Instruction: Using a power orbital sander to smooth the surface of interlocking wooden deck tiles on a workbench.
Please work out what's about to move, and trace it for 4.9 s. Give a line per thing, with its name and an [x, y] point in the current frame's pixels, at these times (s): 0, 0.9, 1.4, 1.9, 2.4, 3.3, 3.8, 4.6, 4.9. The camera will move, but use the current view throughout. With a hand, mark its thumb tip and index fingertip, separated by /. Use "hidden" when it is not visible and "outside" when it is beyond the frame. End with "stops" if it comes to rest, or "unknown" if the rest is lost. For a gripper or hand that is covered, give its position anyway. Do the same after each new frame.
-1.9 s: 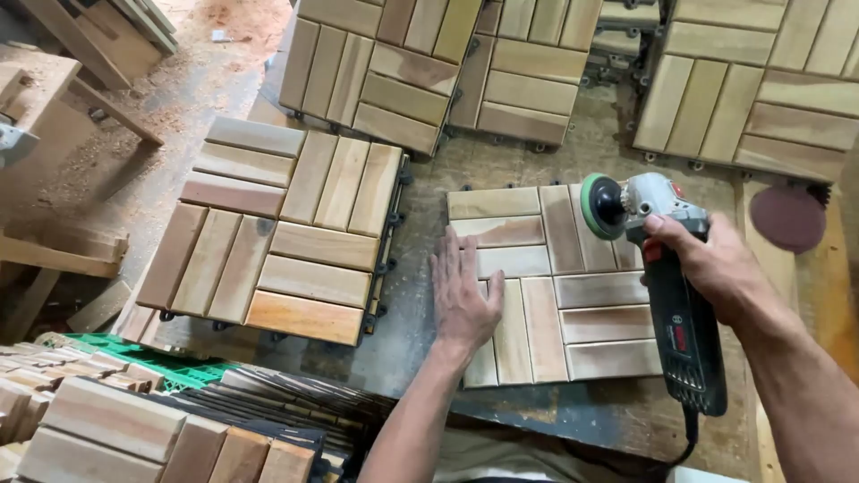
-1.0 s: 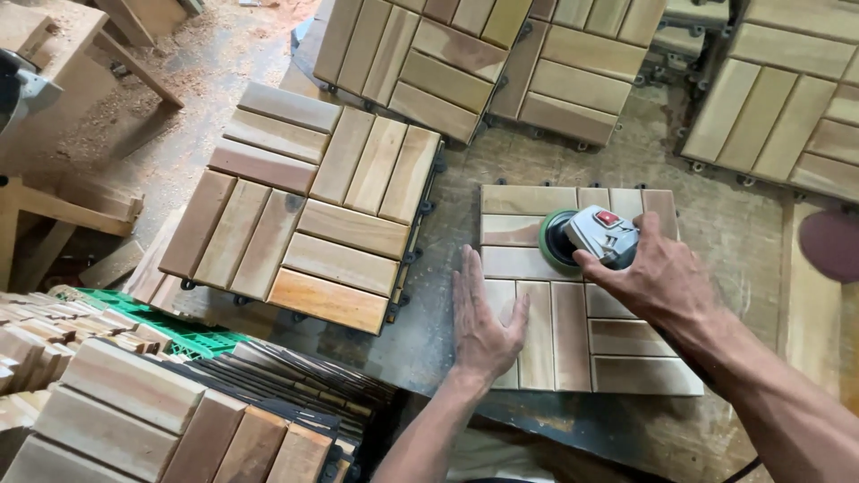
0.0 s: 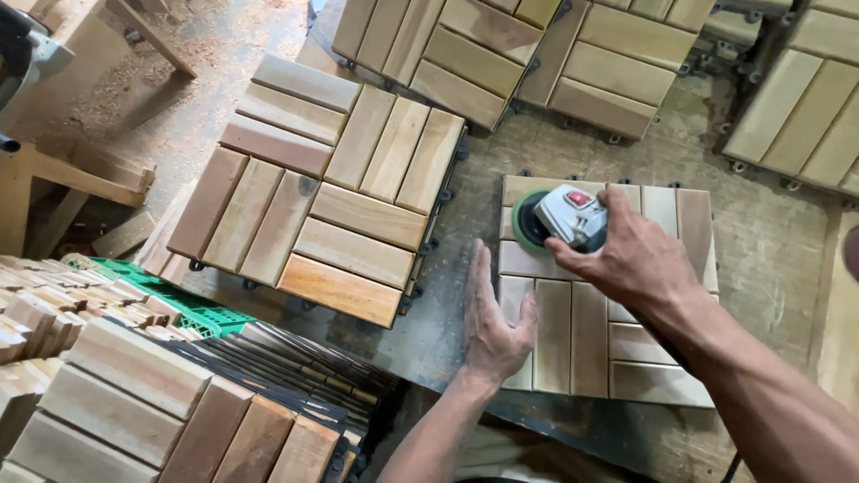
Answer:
corded sander with green pad: [587, 231] [576, 190] [567, 199] [685, 207] [771, 245] [712, 305] [753, 235] [616, 197] [695, 218]
left hand: [535, 295]/[486, 248] [540, 299]/[496, 248] [545, 301]/[501, 248] [545, 302]/[507, 250] [546, 301]/[508, 250] [544, 300]/[506, 250] [562, 310]/[518, 248] [559, 289]/[506, 231] [563, 292]/[510, 231]
right hand: [552, 246]/[596, 203] [536, 204]/[589, 176] [532, 210]/[582, 185] [647, 211]/[703, 190] [731, 232]/[799, 219] [675, 302]/[731, 292] [704, 229]/[776, 232] [583, 200]/[642, 190] [659, 216]/[725, 214]

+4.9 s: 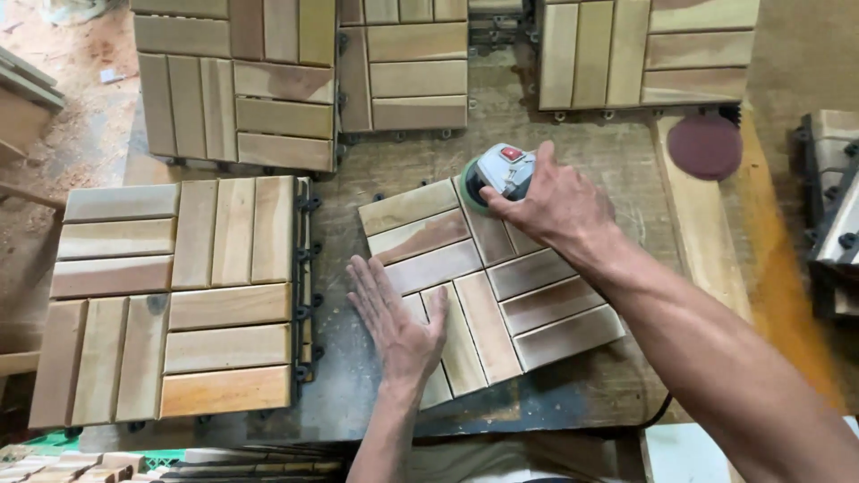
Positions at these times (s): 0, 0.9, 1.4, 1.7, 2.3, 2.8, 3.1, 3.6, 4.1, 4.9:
corded sander with green pad: [518, 182] [530, 213] [509, 197] [526, 195] [543, 228] [541, 219] [540, 178] [551, 219] [528, 166] [516, 175]
left hand: [447, 291]/[370, 258] [446, 290]/[382, 256] [432, 272]/[395, 241] [456, 255]/[445, 239] [649, 443]/[670, 438] [562, 334]/[559, 328] [430, 269]/[389, 233] [417, 217]/[373, 186] [461, 269]/[402, 227] [437, 231]/[394, 196]
right hand: [486, 194]/[543, 167] [492, 226]/[554, 202] [474, 209]/[524, 177] [491, 208]/[548, 183] [512, 240]/[564, 212] [505, 235]/[569, 209] [500, 189]/[564, 172] [521, 233]/[577, 210] [487, 176]/[560, 131] [479, 187]/[541, 166]

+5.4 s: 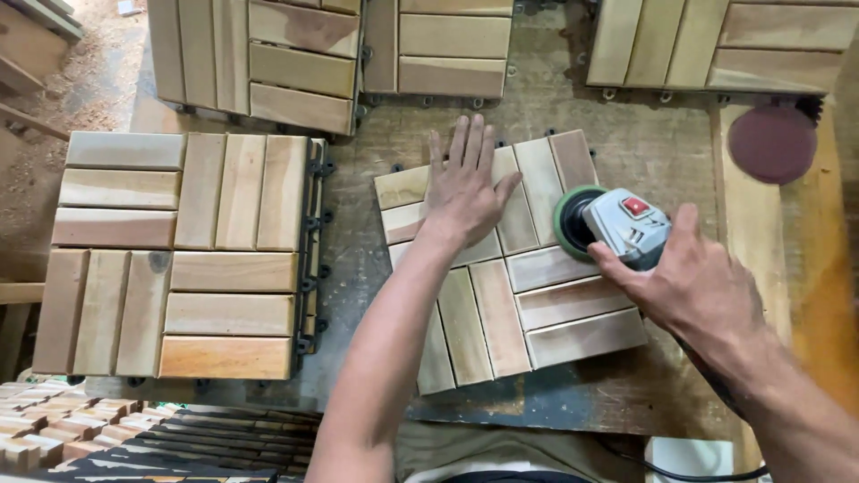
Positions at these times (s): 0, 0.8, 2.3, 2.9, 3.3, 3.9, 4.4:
corded sander with green pad: [642, 241] [612, 211] [569, 255] [565, 269] [548, 343] [549, 281] [652, 346]
left hand: [518, 174]/[491, 127] [457, 201]/[421, 164] [429, 230]/[392, 197] [427, 228]/[390, 194] [425, 224]/[393, 188] [433, 209]/[409, 171] [440, 207]/[410, 168]
right hand: [600, 247]/[676, 233] [568, 221]/[652, 182] [541, 279]/[598, 240] [538, 299]/[595, 257] [529, 375]/[570, 313] [517, 308]/[563, 248] [613, 365]/[677, 317]

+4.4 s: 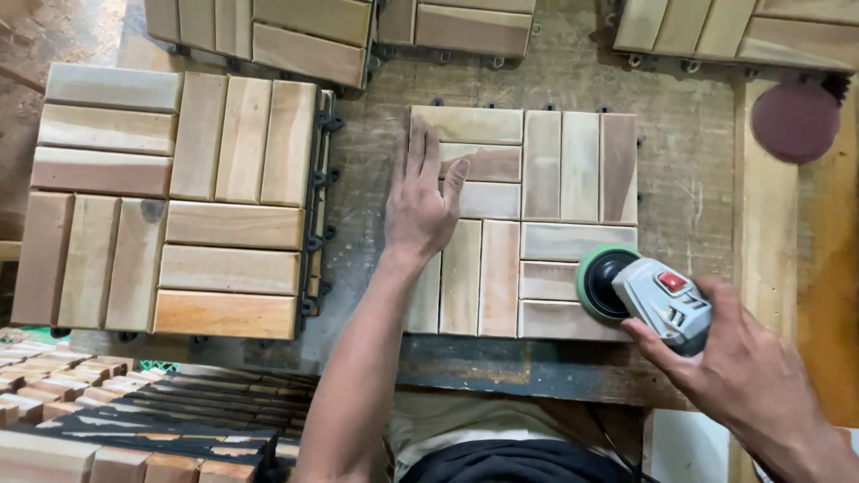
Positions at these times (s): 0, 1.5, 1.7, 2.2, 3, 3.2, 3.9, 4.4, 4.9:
corded sander with green pad: [674, 315] [679, 353] [690, 333] [632, 277] [589, 318] [653, 296] [711, 323] [673, 307] [621, 313]
right hand: [634, 332]/[698, 287] [638, 367]/[706, 329] [646, 342]/[714, 311] [590, 290]/[660, 251] [556, 339]/[616, 280] [612, 310]/[680, 272] [667, 328]/[738, 295] [628, 317]/[699, 285] [579, 333]/[648, 281]

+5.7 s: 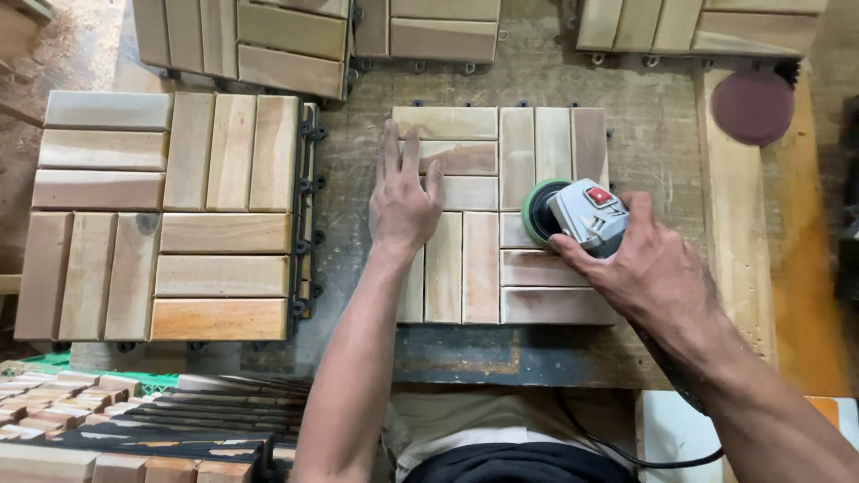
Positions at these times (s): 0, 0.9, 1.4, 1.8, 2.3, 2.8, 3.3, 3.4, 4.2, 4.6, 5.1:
corded sander with green pad: [601, 229] [652, 236] [585, 242] [627, 221] [607, 187] [582, 255] [581, 187] [575, 182] [567, 135] [545, 111] [575, 100]
left hand: [438, 160]/[412, 124] [442, 164]/[413, 127] [441, 168]/[410, 134] [450, 170]/[416, 133] stops
right hand: [560, 238]/[625, 202] [611, 226]/[673, 212] [547, 241]/[606, 218] [580, 215]/[657, 204] [563, 193]/[632, 176] [546, 269]/[603, 231] [541, 192]/[607, 159] [534, 186]/[605, 147] [524, 143]/[589, 114] [500, 116]/[570, 91] [533, 101]/[598, 82]

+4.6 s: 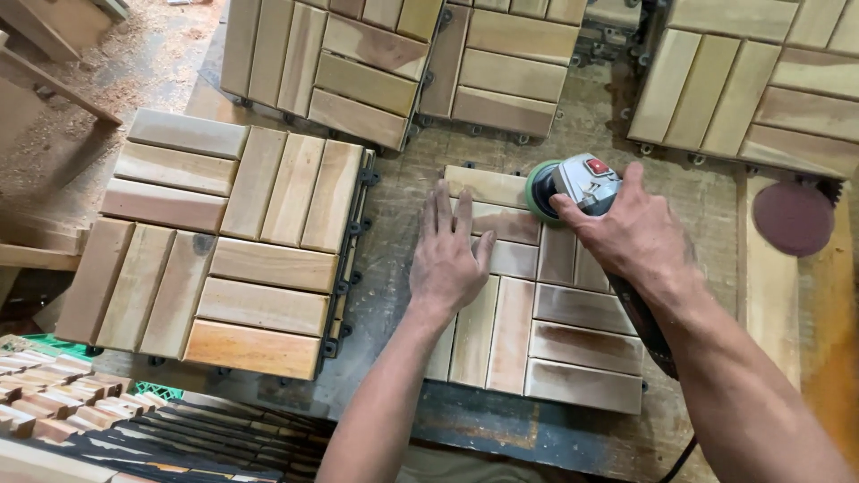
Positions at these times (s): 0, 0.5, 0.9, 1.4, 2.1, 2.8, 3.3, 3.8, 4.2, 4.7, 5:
corded sander with green pad: [600, 199] [629, 192] [653, 202] [659, 219] [657, 284] [690, 313] [686, 268] [695, 233] [696, 211] [707, 212] [685, 228]
left hand: [495, 235]/[466, 194] [499, 235]/[467, 194] [492, 235]/[465, 186] [502, 235]/[471, 186] [554, 230]/[560, 190] [570, 225]/[579, 185] [572, 224]/[577, 185] [569, 219]/[567, 179] [569, 219]/[566, 178] [569, 219]/[567, 179] [568, 215]/[561, 175]
right hand: [557, 197]/[625, 183] [590, 188]/[653, 179] [606, 193]/[678, 188] [612, 211]/[682, 207] [617, 284]/[683, 263] [647, 313]/[711, 296] [641, 264]/[708, 258] [648, 224]/[717, 230] [648, 198]/[720, 207] [660, 201]/[736, 191] [639, 218]/[709, 218]

